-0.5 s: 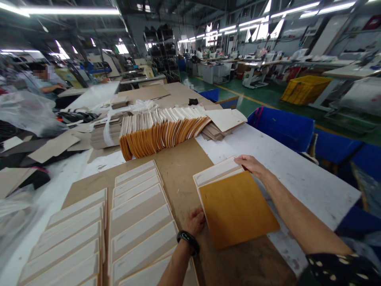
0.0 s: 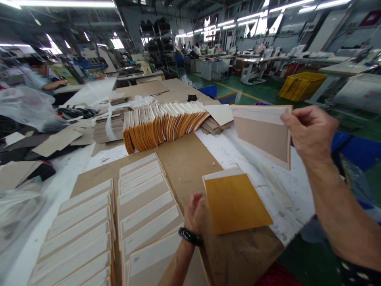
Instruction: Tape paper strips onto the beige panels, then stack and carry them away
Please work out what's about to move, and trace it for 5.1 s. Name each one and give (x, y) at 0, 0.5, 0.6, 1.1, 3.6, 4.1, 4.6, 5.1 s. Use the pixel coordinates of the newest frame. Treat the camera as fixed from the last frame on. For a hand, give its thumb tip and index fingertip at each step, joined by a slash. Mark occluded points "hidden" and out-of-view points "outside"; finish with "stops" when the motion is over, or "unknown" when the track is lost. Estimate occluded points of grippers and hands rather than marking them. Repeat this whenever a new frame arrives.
beige panel with ochre back: (236, 203) (236, 203) (236, 203) (236, 203) (236, 203) (236, 203) (210, 177) (223, 179)
beige panel with ochre back: (263, 133) (186, 279) outside outside (234, 205) (235, 204) (219, 182) (224, 187)
left hand: (208, 198)/(205, 194) outside outside outside (231, 230)/(239, 241) (227, 224)/(235, 236) (200, 194)/(192, 187) (208, 190)/(201, 185)
right hand: (286, 118)/(287, 120) outside outside (206, 275)/(207, 266) (226, 177)/(222, 172) (222, 180)/(218, 173) (233, 167)/(233, 159) (236, 182)/(236, 175)

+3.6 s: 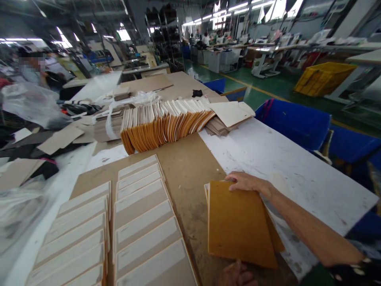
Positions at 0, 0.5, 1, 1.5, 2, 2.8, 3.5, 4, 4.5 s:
beige panel with ochre back: (274, 234) (274, 234) (211, 191) (228, 192) (237, 198) (226, 188) (226, 171) (247, 153) (257, 150)
beige panel with ochre back: (239, 222) (240, 221) (222, 201) (228, 205) (234, 212) (225, 202) (226, 200) (217, 194) (215, 196)
left hand: (235, 255)/(243, 268) (231, 245)/(239, 259) (199, 220)/(191, 206) (210, 212)/(202, 203) (216, 224)/(198, 198) (211, 205)/(206, 197) (201, 196)/(201, 190) (197, 185)/(196, 180) (191, 179)/(194, 181)
right hand: (232, 190)/(226, 182) (226, 194)/(222, 184) (241, 188)/(242, 175) (243, 201)/(243, 190) (256, 211)/(251, 187) (245, 202)/(241, 195) (253, 169)/(247, 166) (275, 143)/(272, 143) (292, 144)/(290, 145)

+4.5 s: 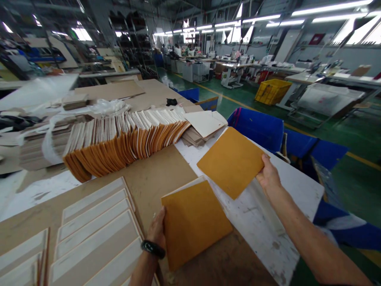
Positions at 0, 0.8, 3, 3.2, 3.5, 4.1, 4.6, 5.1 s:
beige panel with ochre back: (232, 161) (229, 231) (200, 233) (206, 234) (212, 230) stops
beige panel with ochre back: (195, 222) (182, 226) hidden hidden hidden hidden hidden hidden
left hand: (166, 208)/(171, 208) (152, 209)/(170, 208) unknown
right hand: (260, 155)/(259, 155) (216, 177)/(212, 178) (218, 214)/(215, 206) (222, 211)/(219, 203) (233, 222)/(231, 212) outside outside outside

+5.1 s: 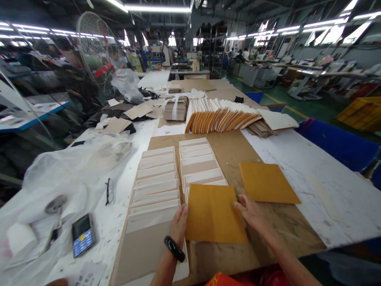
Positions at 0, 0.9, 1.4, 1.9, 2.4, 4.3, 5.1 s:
beige panel with ochre back: (215, 213) (219, 204) (222, 215) (270, 192) (272, 185) stops
beige panel with ochre back: (208, 183) (224, 185) (226, 220) hidden hidden hidden hidden
beige panel with ochre back: (202, 174) (202, 174) (202, 174) (202, 174) (209, 192) (206, 178) (219, 182)
beige panel with ochre back: (198, 162) (198, 162) (198, 162) (198, 162) (198, 162) (198, 162) (208, 170)
left hand: (188, 206)/(188, 204) (191, 206)/(190, 207) (204, 217)/(197, 209) (239, 183)/(233, 177) (195, 192)/(187, 187) (192, 166)/(188, 167) (208, 181)/(202, 178)
right hand: (235, 202)/(236, 200) (249, 200)/(247, 199) (250, 213)/(248, 199) (286, 175)/(285, 170) (228, 191)/(227, 188) (219, 161)/(218, 164) (240, 173)/(239, 169)

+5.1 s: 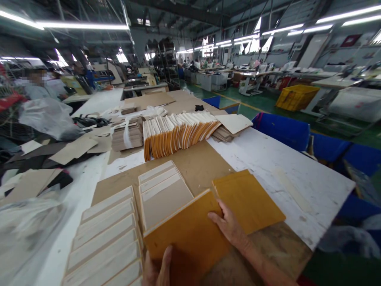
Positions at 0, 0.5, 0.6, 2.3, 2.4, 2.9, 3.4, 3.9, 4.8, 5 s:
beige panel with ochre back: (188, 238) (250, 204) (249, 204) (227, 189) (227, 189) (227, 189) hidden hidden hidden hidden
beige panel with ochre back: (167, 200) (167, 200) (167, 200) (173, 197) (173, 199) (182, 207) (237, 196) (237, 191) stops
beige panel with ochre back: (159, 178) (159, 178) (159, 178) (159, 178) (159, 178) (165, 178) (222, 178) (220, 187) stops
beige panel with ochre back: (157, 168) (157, 168) (157, 168) (157, 168) (157, 168) (157, 168) (157, 168) (163, 183) (184, 211) (181, 232)
left hand: (173, 244)/(167, 236) (212, 206)/(206, 199) (191, 207)/(184, 202) (142, 204)/(140, 205) (145, 201)/(143, 204) (151, 207)/(152, 206) (179, 200)/(175, 194) (155, 200)/(147, 194) (148, 228)/(153, 222) (144, 273)/(154, 261)
right hand: (210, 213)/(210, 202) (254, 181)/(255, 176) (241, 178)/(241, 174) (182, 183)/(184, 180) (182, 183)/(184, 180) (191, 181)/(193, 181) (229, 174)/(229, 172) (175, 174)/(179, 175) (185, 198)/(182, 203) (195, 211)/(193, 209)

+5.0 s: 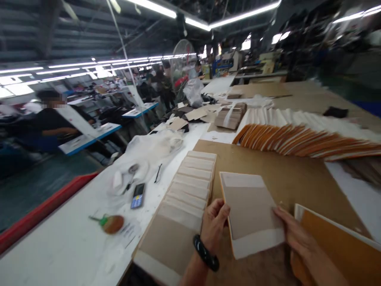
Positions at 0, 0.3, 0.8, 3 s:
beige panel with ochre back: (251, 213) (245, 255) hidden outside
beige panel with ochre back: (168, 242) (168, 242) (167, 251) (275, 247)
left hand: (228, 207)/(232, 208) (210, 243)/(218, 249) (149, 233)/(151, 222) unknown
right hand: (272, 213)/(268, 210) (275, 242)/(271, 238) unknown

